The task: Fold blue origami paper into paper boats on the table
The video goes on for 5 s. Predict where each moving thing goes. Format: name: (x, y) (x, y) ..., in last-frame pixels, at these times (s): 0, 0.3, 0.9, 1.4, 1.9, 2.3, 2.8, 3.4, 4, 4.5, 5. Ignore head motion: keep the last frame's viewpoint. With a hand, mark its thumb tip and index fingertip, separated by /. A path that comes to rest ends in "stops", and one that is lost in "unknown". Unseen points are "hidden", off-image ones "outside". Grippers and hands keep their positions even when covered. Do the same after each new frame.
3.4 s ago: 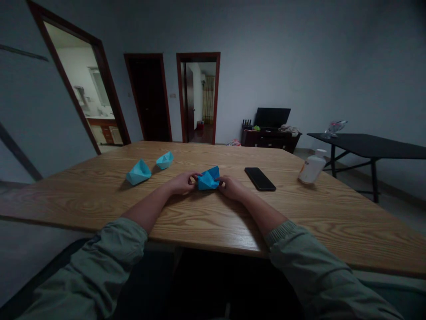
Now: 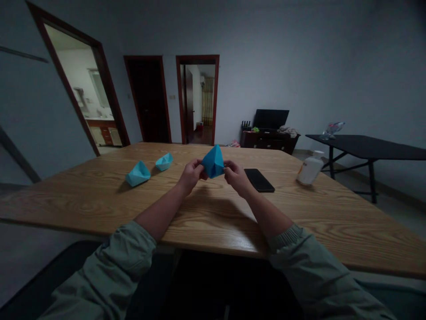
dark blue paper boat: (213, 163) (215, 165) (214, 169) (215, 169) (214, 165) (214, 161) (215, 161) (215, 160) (224, 161) (227, 164) (201, 157)
left hand: (206, 167)/(206, 165) (207, 170)/(210, 167) (210, 175)/(212, 167) (209, 175)/(210, 168) (208, 171)/(212, 159) (208, 167)/(211, 161) (209, 166)/(208, 159) (206, 165)/(205, 164) (214, 176)/(203, 153) (213, 176)/(209, 173) (194, 167)/(192, 166)

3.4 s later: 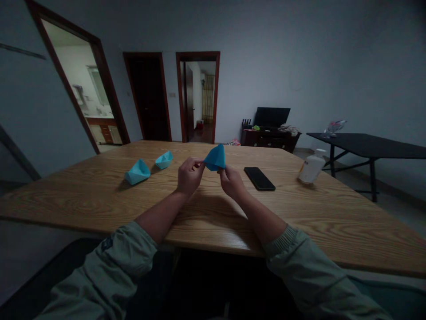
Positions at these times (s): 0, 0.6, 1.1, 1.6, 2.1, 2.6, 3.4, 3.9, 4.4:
dark blue paper boat: (215, 158) (224, 159) (228, 162) (200, 155) (177, 159) (179, 160) (186, 159) (194, 155) (194, 155)
left hand: (206, 163)/(205, 163) (214, 175)/(203, 151) (213, 174)/(209, 171) (194, 166)/(192, 164) (172, 164)/(167, 156) (182, 177)/(180, 177) (185, 171)/(185, 168) (195, 178)/(199, 175) (199, 180)/(201, 176)
right hand: (220, 167)/(216, 173) (224, 162)/(220, 166) (224, 165)/(221, 164) (217, 181)/(215, 179) (216, 185)/(213, 184) stops

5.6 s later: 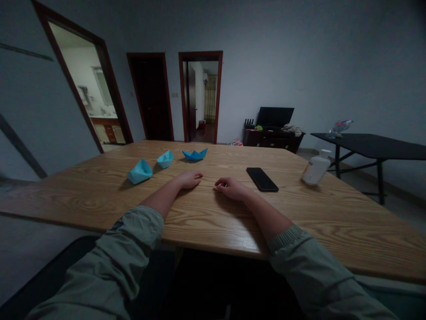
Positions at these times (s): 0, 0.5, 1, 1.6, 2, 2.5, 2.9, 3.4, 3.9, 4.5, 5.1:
light blue paper boat: (140, 172) (140, 172) (141, 174) (219, 166) (223, 166) (224, 167) (223, 170) (224, 167) stops
left hand: (201, 181)/(203, 176) (155, 160)/(150, 157) (139, 182)/(137, 176) (204, 160)/(207, 159) (215, 160)/(210, 154) (221, 168)/(218, 161) (221, 168)/(218, 163) (224, 171)/(219, 166) (225, 171)/(221, 158) (219, 172)/(220, 163) (220, 170)/(219, 159)
right hand: (218, 188)/(216, 187) (217, 188)/(216, 188) (217, 188)/(216, 187) (233, 161)/(226, 163) (230, 163)/(229, 164) (227, 166)/(230, 162) (224, 168)/(226, 165) (227, 167)/(230, 161) (218, 178)/(221, 159) (223, 174)/(223, 161) (223, 171)/(223, 166)

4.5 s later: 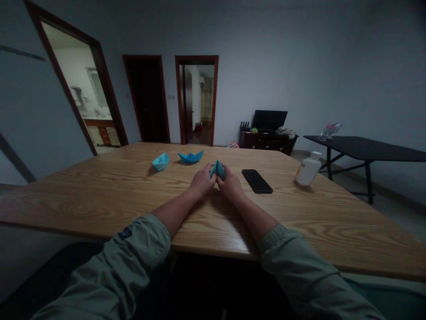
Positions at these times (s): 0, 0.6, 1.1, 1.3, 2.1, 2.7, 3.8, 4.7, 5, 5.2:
light blue paper boat: (218, 170) (218, 167) (218, 169) (220, 169) (217, 169) (214, 172) (213, 180) (212, 186) (213, 180) (213, 173)
left hand: (215, 174)/(216, 165) (215, 173)/(214, 161) (216, 173)/(217, 161) (217, 174)/(219, 162) (212, 164)/(213, 161) (214, 176)/(213, 169) (214, 178)/(214, 173) (211, 187)/(213, 180) (211, 178)/(212, 175) (210, 170)/(209, 168)
right hand: (218, 176)/(219, 163) (219, 173)/(219, 168) (219, 174)/(220, 169) (222, 173)/(223, 167) (227, 173)/(224, 167) (219, 176)/(219, 172) (218, 179)/(218, 179) (219, 185)/(219, 182) (220, 183)/(219, 179) (220, 176)/(221, 173)

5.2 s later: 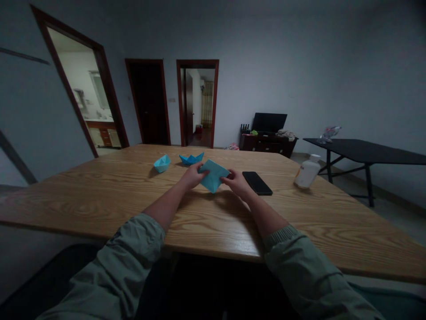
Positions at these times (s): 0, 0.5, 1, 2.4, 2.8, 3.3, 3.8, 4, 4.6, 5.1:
left hand: (210, 172)/(209, 170) (213, 173)/(208, 167) (212, 165)/(212, 166) (209, 190)/(211, 181) (203, 185)/(204, 183) (197, 185)/(200, 176) (200, 181)/(198, 178) (199, 180)/(197, 175) (196, 184)/(198, 181) (197, 179)/(199, 178)
right hand: (220, 178)/(221, 175) (225, 173)/(224, 171) (215, 183)/(213, 168) (219, 190)/(219, 180) (222, 186)/(221, 185) (224, 188)/(224, 179) (223, 185)/(225, 178) (221, 188)/(222, 180) (223, 190)/(223, 178) (229, 184)/(228, 182)

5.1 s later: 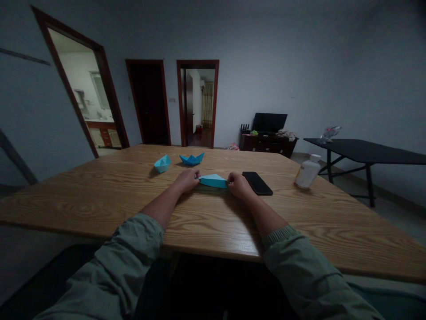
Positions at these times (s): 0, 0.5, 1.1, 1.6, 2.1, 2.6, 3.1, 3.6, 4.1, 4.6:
light blue paper boat: (213, 181) (215, 176) (214, 168) (214, 172) (213, 175) (212, 175) (212, 174) (213, 174) (214, 172) (217, 166)
left hand: (198, 180)/(199, 179) (199, 176)/(199, 174) (199, 166)/(192, 166) (200, 167)/(195, 166) (199, 166)/(192, 168) (200, 165)/(195, 164) (201, 165)/(197, 162) (201, 165)/(200, 165) (200, 163)/(197, 167) (205, 167)/(203, 167)
right hand: (229, 184)/(228, 183) (231, 180)/(231, 179) (232, 177)/(235, 181) (226, 177)/(232, 183) (225, 179)/(228, 184) (222, 182)/(225, 187) (223, 181)/(225, 186) (223, 178)/(223, 183) (228, 171)/(233, 176) (227, 170)/(227, 169)

